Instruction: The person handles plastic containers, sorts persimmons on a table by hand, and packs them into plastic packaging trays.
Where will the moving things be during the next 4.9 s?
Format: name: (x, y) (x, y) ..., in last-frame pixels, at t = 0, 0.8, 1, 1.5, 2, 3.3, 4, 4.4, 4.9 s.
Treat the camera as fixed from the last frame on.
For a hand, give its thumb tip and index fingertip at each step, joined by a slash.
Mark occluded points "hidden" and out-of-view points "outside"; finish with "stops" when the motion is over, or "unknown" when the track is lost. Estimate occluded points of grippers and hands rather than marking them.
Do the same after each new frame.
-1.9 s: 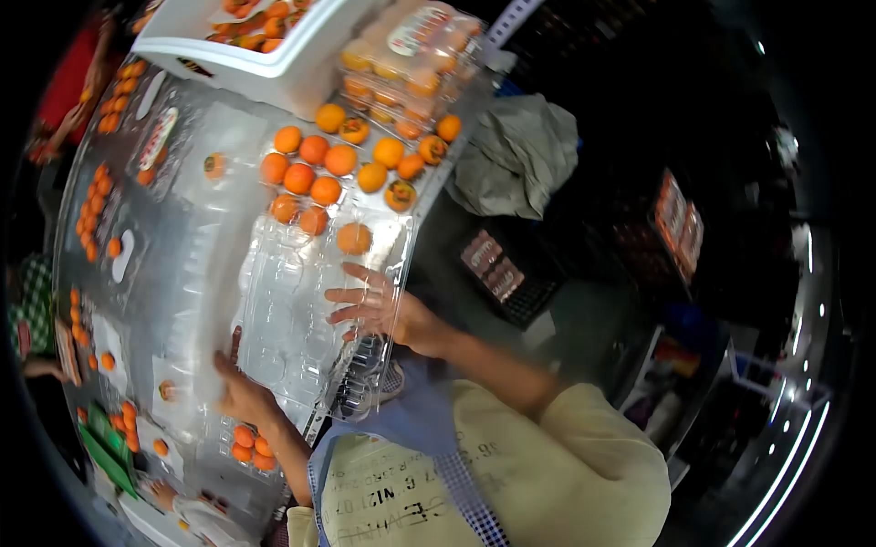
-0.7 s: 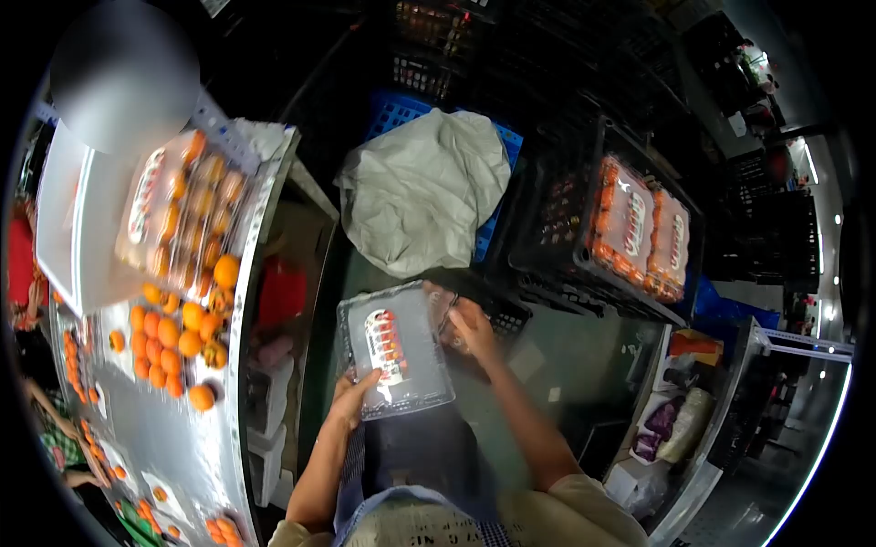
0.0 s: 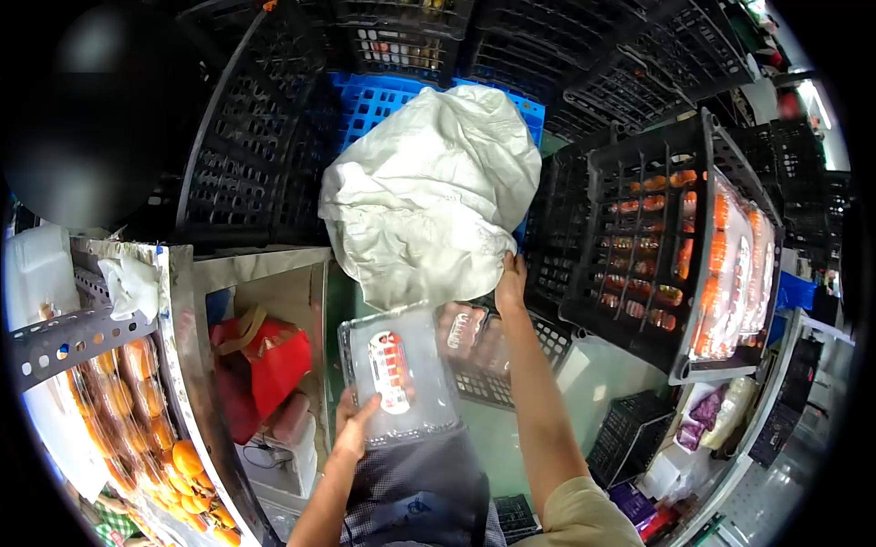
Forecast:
white woven sack: (431, 196) (440, 241) (536, 265) (559, 144) (443, 71) (373, 290) stops
left hand: (380, 399)/(366, 382) (369, 250)/(398, 238) (440, 229)/(437, 227) (305, 207)/(302, 172) (249, 111)/(262, 75) (442, 420)/(440, 413) (461, 413)/(462, 413) (462, 414)/(462, 414) (458, 428)/(459, 428)
right hand: (508, 252)/(510, 252) (567, 429)/(567, 377) (737, 361)/(735, 317) unknown

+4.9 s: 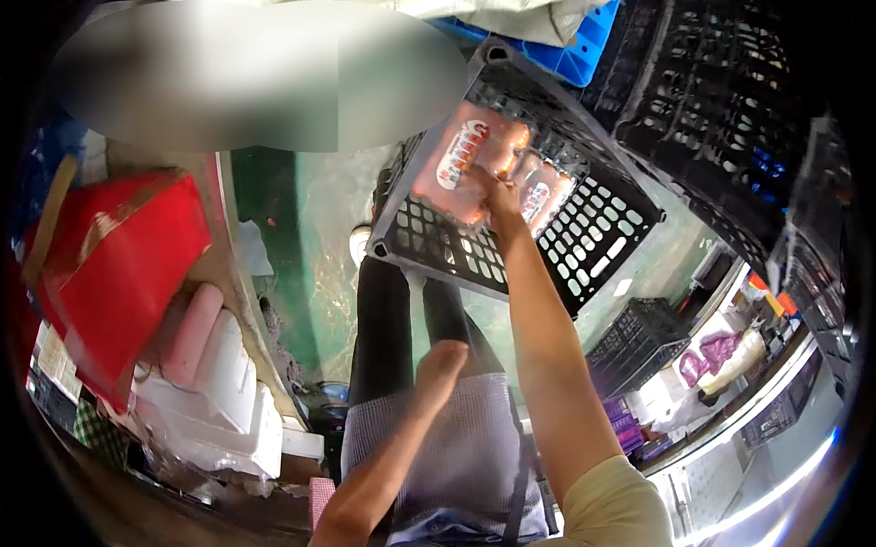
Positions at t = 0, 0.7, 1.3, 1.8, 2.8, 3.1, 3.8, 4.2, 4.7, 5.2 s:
labelled clamshell pack of persimmons: (469, 161) hidden hidden outside outside outside outside outside hidden outside
left hand: (461, 351)/(462, 348) outside outside outside outside outside outside outside outside outside
right hand: (473, 174)/(477, 173) outside outside outside outside outside outside outside outside unknown

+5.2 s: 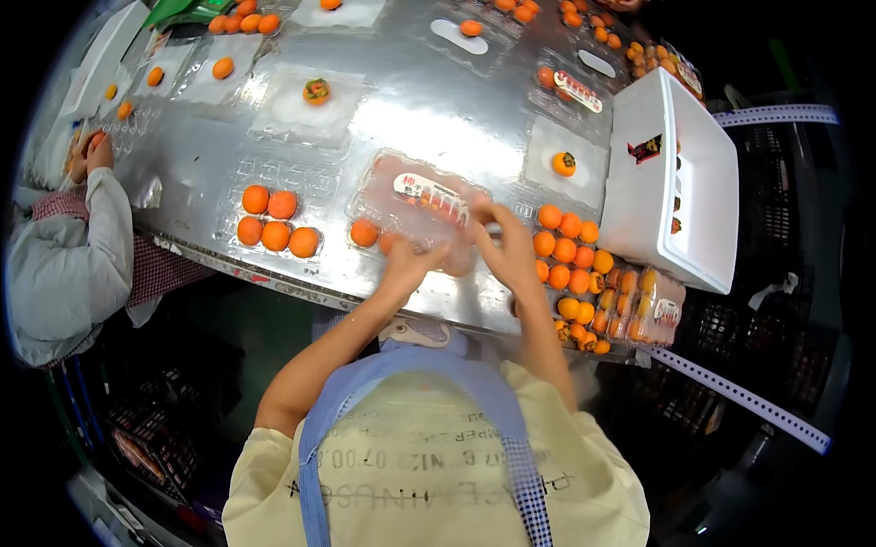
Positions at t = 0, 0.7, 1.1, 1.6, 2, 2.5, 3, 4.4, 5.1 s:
labelled clamshell pack of persimmons: (422, 216) (423, 218) (424, 233) (420, 227) (420, 228) (419, 230) (418, 228) (420, 228) (419, 237)
yellow-orange persimmon: hidden hidden hidden (442, 201) (442, 201) (442, 201) (442, 201) (466, 144) (466, 144)
left hand: (447, 248)/(444, 240) (454, 254)/(455, 248) (454, 201)/(455, 202) (472, 136)/(464, 124) (438, 155)/(447, 142) (430, 152)/(449, 143) (450, 143)/(451, 140) (342, 226)/(341, 213) (347, 248)/(348, 228)
right hand: (472, 229)/(475, 215) (459, 285)/(457, 284) (466, 280)/(466, 280) (466, 287)/(466, 290) (479, 267)/(489, 263) (431, 245)/(439, 221) (441, 214)/(451, 189) (493, 245)/(499, 234) (460, 263)/(478, 238)

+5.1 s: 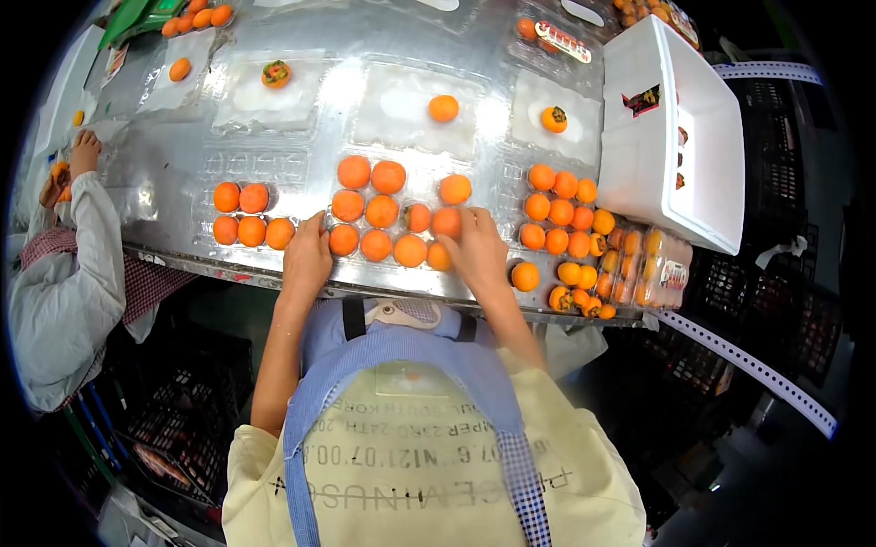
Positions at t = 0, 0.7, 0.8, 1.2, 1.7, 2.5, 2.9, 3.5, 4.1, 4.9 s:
orange persimmon: (446, 223) (446, 234) (435, 238) (442, 245) hidden hidden hidden hidden hidden hidden
orange persimmon: (382, 211) (382, 211) (382, 211) (382, 211) (382, 211) (389, 216) (391, 215) (356, 235) (634, 158) hidden
left hand: (324, 234)/(323, 213) (417, 246)/(417, 222) (429, 247)/(430, 220) (423, 264)/(417, 222) (342, 233)/(346, 222) (338, 239)/(341, 229) (347, 240)/(347, 223) (357, 255)/(342, 212) (351, 246)/(338, 219) (331, 239)/(332, 231)
right hand: (446, 237)/(463, 208) (450, 248)/(446, 219) (436, 262)/(438, 219) (440, 269)/(446, 221) (528, 177)/(534, 150) (382, 228)/(377, 205) (377, 236)/(382, 205) (402, 212)/(401, 186) (651, 161)/(628, 140) (390, 191)/(391, 163)

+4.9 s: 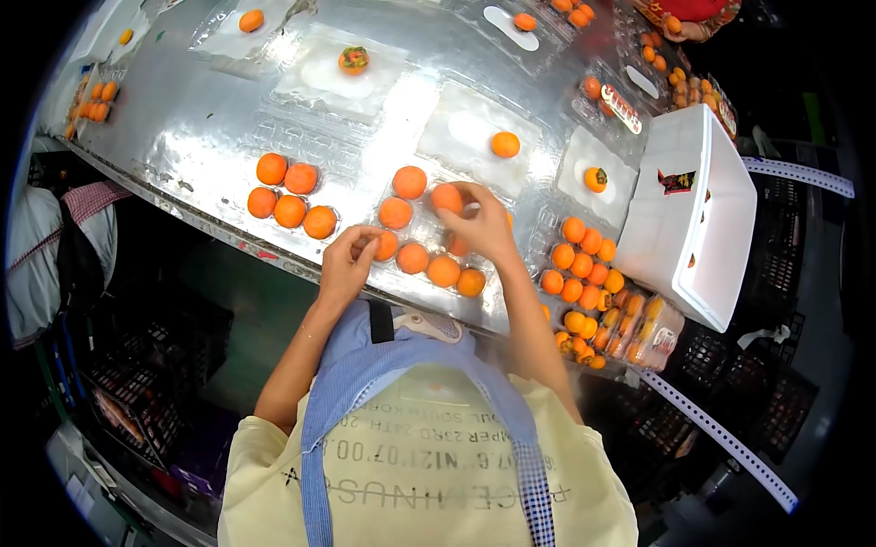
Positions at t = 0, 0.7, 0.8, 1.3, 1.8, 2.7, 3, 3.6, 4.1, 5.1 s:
orange persimmon: (446, 200) (456, 242) (456, 243) (730, 247) hidden hidden hidden hidden hidden hidden
orange persimmon: (409, 182) (409, 182) (409, 182) (409, 182) (410, 183) (632, 205) (736, 272) hidden hidden hidden
orange persimmon: (396, 213) (396, 213) (396, 213) (396, 213) (396, 213) (396, 213) (400, 216) (395, 218) (404, 238) (419, 247)
left hand: (376, 243)/(378, 235) (430, 248)/(435, 233) (429, 250)/(434, 235) (363, 238)/(364, 226) (366, 247)/(369, 236) (367, 249)/(372, 237) (405, 229)/(391, 210) (409, 228)/(393, 201) (396, 254)/(409, 209) (418, 274)/(426, 222)
right hand: (447, 212)/(452, 185) (489, 235)/(445, 222) (489, 239)/(447, 221) (732, 279)/(713, 225) (407, 197)/(423, 172) (648, 210)/(636, 195) (741, 277)/(732, 266) (664, 226)/(671, 214) (438, 268)/(448, 225) (426, 273)/(442, 227)

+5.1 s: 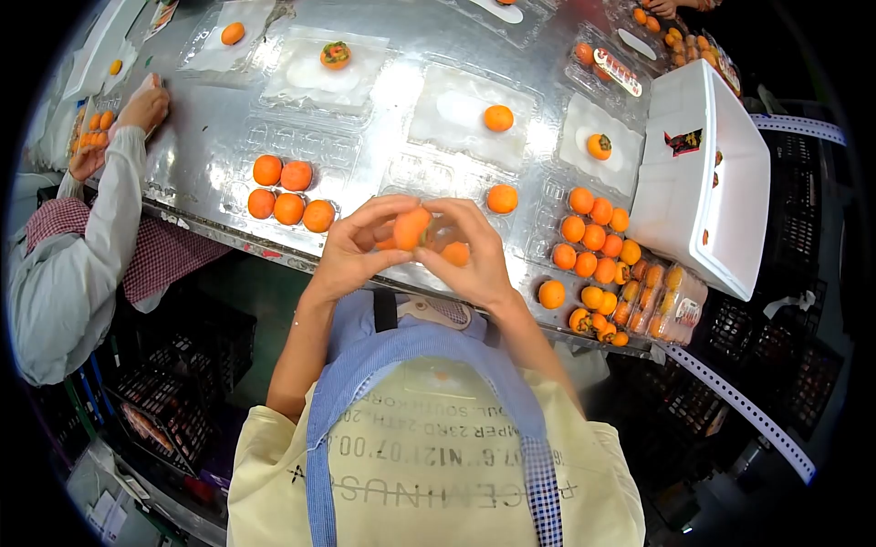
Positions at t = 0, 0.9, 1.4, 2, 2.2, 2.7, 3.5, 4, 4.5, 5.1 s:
orange persimmon: (412, 228) (411, 234) (425, 266) (429, 268) (421, 258) (379, 224) (382, 221) (769, 230) hidden hidden
left hand: (409, 255)/(412, 201) (386, 212)/(416, 219) (396, 239)/(428, 239) (395, 254)/(435, 247) (390, 237)/(432, 235) (349, 196)/(398, 210) (365, 179)/(402, 205) (366, 190)/(384, 205) (370, 198)/(382, 204) (388, 211)/(396, 206)
right hand: (418, 254)/(429, 205) (426, 248)/(434, 221) (426, 292)/(420, 244) (429, 295)/(437, 248) (416, 286)/(430, 234) (383, 247)/(391, 203) (372, 242)/(382, 190) (768, 243)/(759, 230) (471, 236)/(477, 204) (470, 228)/(480, 203)

